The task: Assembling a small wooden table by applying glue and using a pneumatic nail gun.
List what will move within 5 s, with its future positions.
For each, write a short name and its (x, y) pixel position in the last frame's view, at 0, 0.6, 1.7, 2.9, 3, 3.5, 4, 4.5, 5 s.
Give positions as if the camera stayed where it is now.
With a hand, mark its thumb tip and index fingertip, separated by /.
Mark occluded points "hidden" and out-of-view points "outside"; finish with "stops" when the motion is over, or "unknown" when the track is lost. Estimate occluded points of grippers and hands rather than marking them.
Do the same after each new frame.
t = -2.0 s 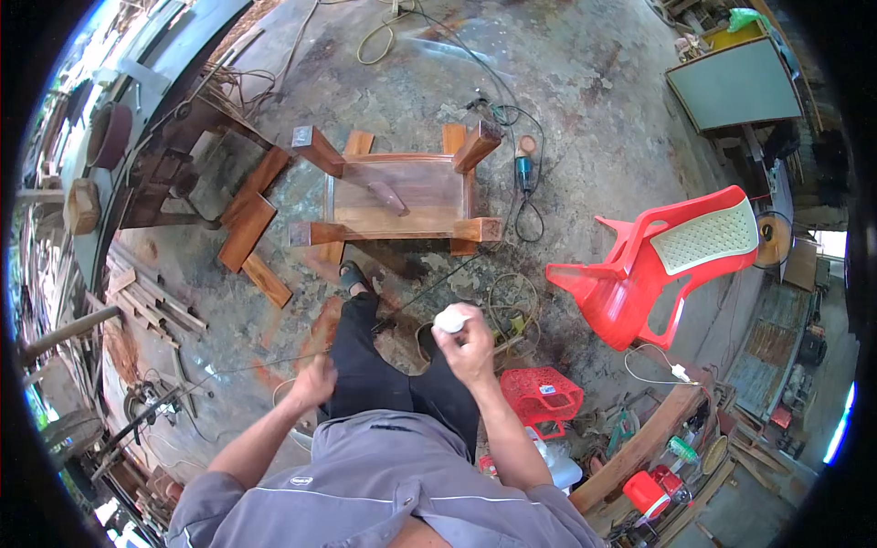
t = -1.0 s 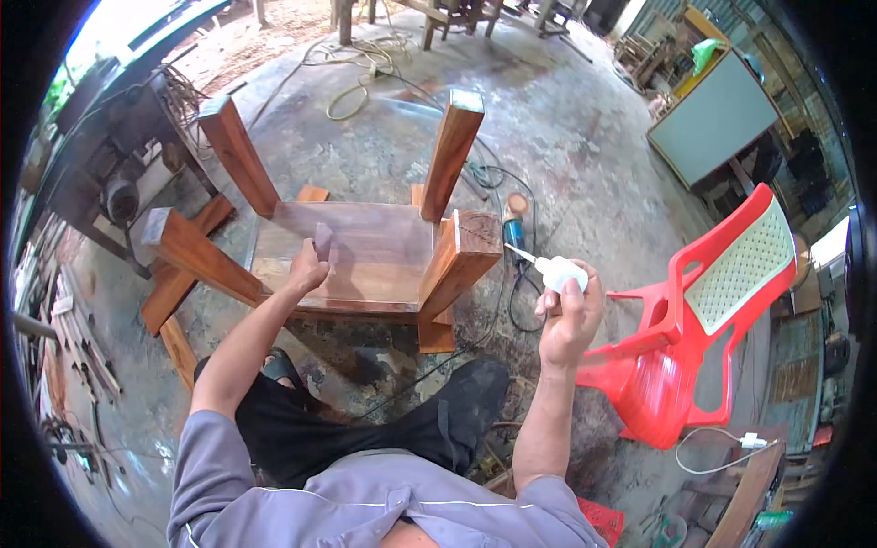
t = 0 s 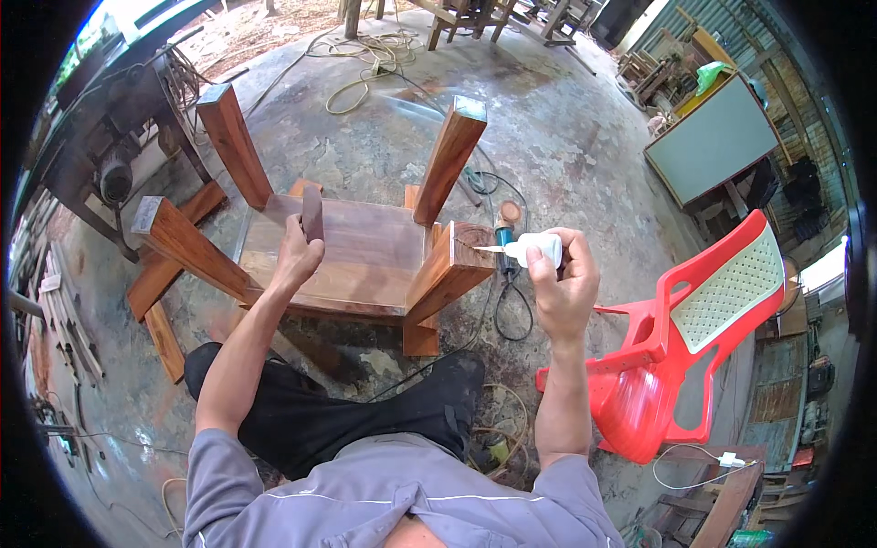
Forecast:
white glue bottle: (534, 251) (530, 243) (533, 248) (544, 258) (544, 258) (526, 279) (526, 348) (536, 345) (546, 339)
folded brown sandpaper: (312, 214) (309, 214) (308, 212) (313, 215) (313, 215) (311, 224) (318, 299) (344, 316) (380, 339)
left hand: (314, 240)/(303, 218) (313, 241)/(300, 217) (310, 242)/(297, 215) (313, 245)/(302, 214) (314, 244)/(302, 213) (310, 245)/(313, 221) (287, 292)/(289, 286) (292, 297)/(291, 303) (356, 364)/(352, 334)
right hand: (532, 248)/(541, 242) (529, 240)/(537, 235) (532, 244)/(540, 240) (546, 254)/(552, 250) (546, 254)/(552, 250) (538, 286)/(523, 275) (517, 345)/(527, 345) (524, 349)/(538, 354) (402, 374)/(399, 368)

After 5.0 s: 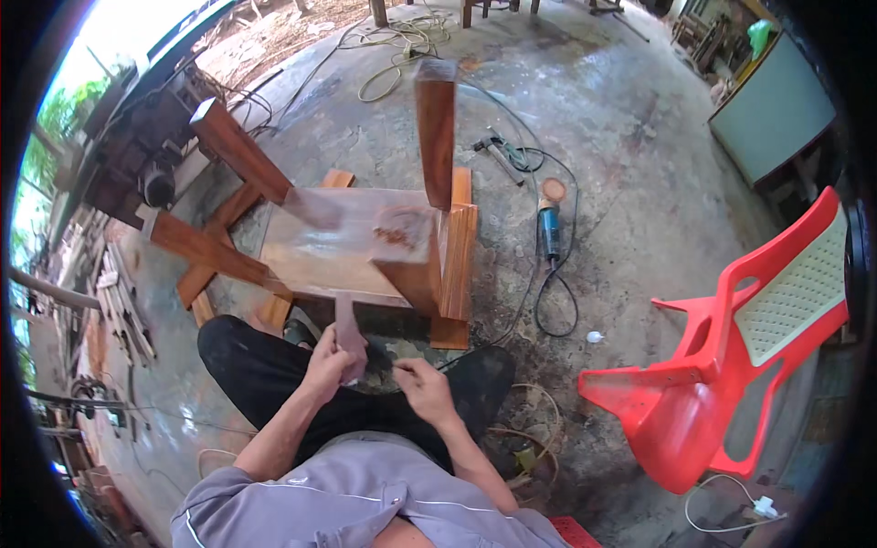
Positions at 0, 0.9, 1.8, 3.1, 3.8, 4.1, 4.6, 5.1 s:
folded brown sandpaper: (348, 336) (472, 257) (393, 218) (404, 201) (407, 205) (414, 222) (411, 207) (424, 239)
left hand: (351, 357)/(352, 326) (421, 299)/(401, 230) (429, 294)/(424, 236) (426, 291)/(419, 237) (423, 292)/(418, 239) (423, 293)/(418, 244) (434, 295)/(426, 238) (437, 296)/(426, 245)
right hand: (401, 371)/(401, 364) (482, 343)/(465, 280) (405, 249)/(396, 223) (426, 251)/(418, 233) (435, 259)/(417, 228) (437, 268)/(415, 237) (441, 269)/(422, 240) (441, 267)/(404, 235)

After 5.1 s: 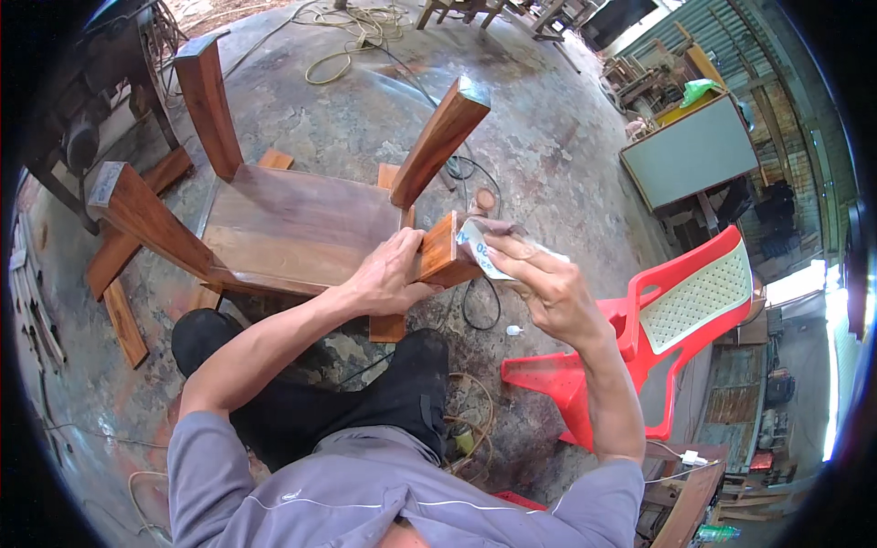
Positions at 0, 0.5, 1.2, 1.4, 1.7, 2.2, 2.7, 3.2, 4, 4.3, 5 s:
folded brown sandpaper: (491, 244) (449, 214) (444, 202) (486, 245) (512, 241) (456, 226) (448, 215) (546, 288) (468, 231) (465, 219) (451, 213)
left hand: (435, 291)/(424, 243) (434, 290)/(423, 241) (431, 293)/(421, 240) (429, 292)/(420, 238) (431, 292)/(420, 241) (434, 292)/(423, 239) (432, 292)/(422, 237) (443, 288)/(442, 207) (431, 292)/(426, 229) stops
right hand: (498, 268)/(478, 240) (478, 273)/(465, 243) (470, 255)/(460, 227) (505, 282)/(498, 252) (526, 288)/(523, 252) (471, 268)/(461, 235) (468, 262)/(456, 235) (583, 291)/(556, 265) (479, 268)/(471, 242) (490, 263)/(475, 242) (474, 258)/(462, 235)

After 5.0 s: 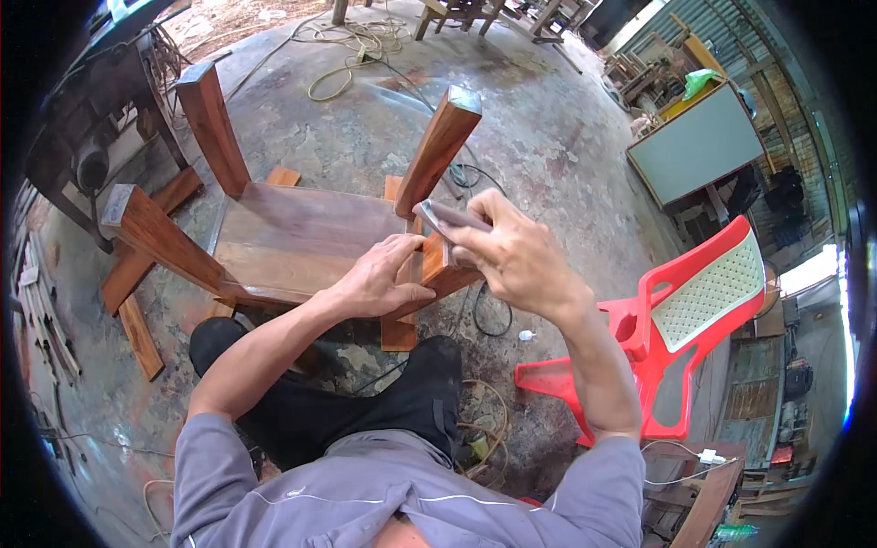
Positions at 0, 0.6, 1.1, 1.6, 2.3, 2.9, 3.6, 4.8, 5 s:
folded brown sandpaper: (449, 221) (544, 273) (457, 343) (466, 359) (506, 342) stops
yellow-green pneumatic nail gun: (478, 448) (478, 448) (478, 448) (478, 448) (478, 448) (478, 448) (478, 448) (467, 464) (491, 468)
left hand: (429, 296)/(424, 238) (431, 302)/(424, 254) (431, 295)/(430, 241) (417, 305)/(412, 260) (246, 214)/(253, 182) (134, 181)/(124, 171) (240, 108)/(244, 77) (394, 204)/(399, 164) (395, 211)/(402, 172)
right hand: (468, 263)/(455, 241) (543, 301)/(536, 288) (466, 341)/(462, 341) (480, 345)/(481, 348) (425, 342)/(419, 344) (455, 226)/(454, 211) (362, 200)/(386, 197) (435, 473)/(432, 480) (463, 471)/(460, 477)

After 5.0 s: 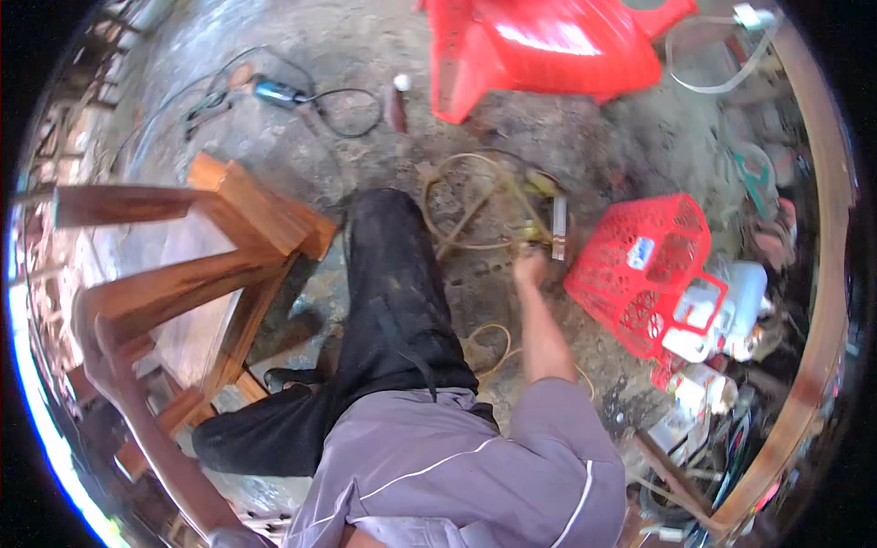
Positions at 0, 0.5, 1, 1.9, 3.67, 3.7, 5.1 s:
small wooden table: (199, 301) (199, 301) (199, 301) (198, 310) (257, 314) (262, 314) (285, 346)
yellow-green pneumatic nail gun: (543, 216) (554, 188) (537, 187) stops
left hand: (94, 316)/(80, 295) (117, 304)/(91, 284) (121, 302)/(90, 284) (129, 441)/(127, 441) (259, 519)/(237, 505) (266, 520)/(243, 506) (231, 505)/(236, 497)
right hand: (525, 245)/(532, 251) (518, 214)/(524, 212) (227, 243)/(232, 233) (117, 265)/(138, 261) (321, 397)/(335, 366) (330, 397)/(345, 366) (257, 303)/(322, 303)

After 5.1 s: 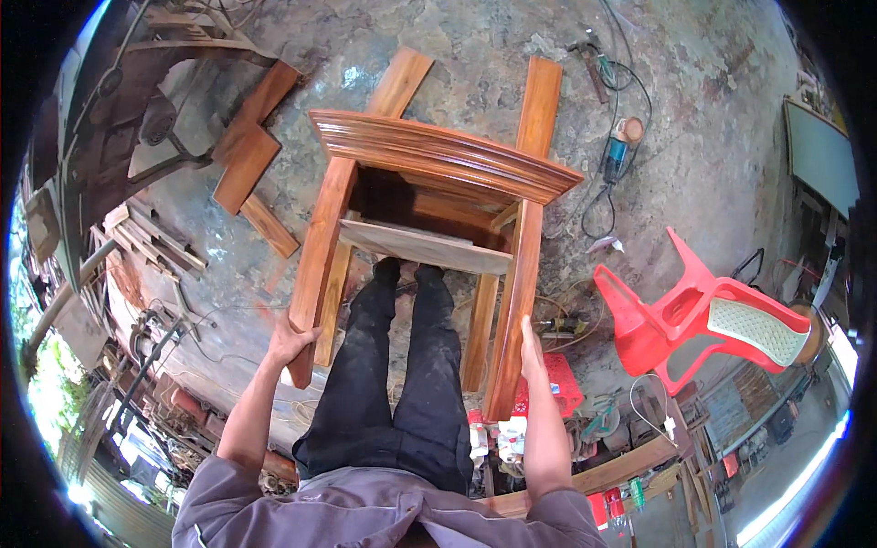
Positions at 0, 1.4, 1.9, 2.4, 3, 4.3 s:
small wooden table: (425, 233) (419, 213) (441, 198) (454, 172) (462, 139) (457, 140)
left hand: (320, 332)/(294, 305) (308, 247)/(313, 251) (335, 210)/(329, 216) (350, 172)/(343, 186) (355, 140)/(349, 152) (343, 146)/(333, 149)
right hand: (526, 315)/(518, 316) (521, 254)/(521, 275) (540, 263)/(532, 278) (549, 244)/(540, 258) (559, 200)/(549, 213) (571, 190)/(561, 202)

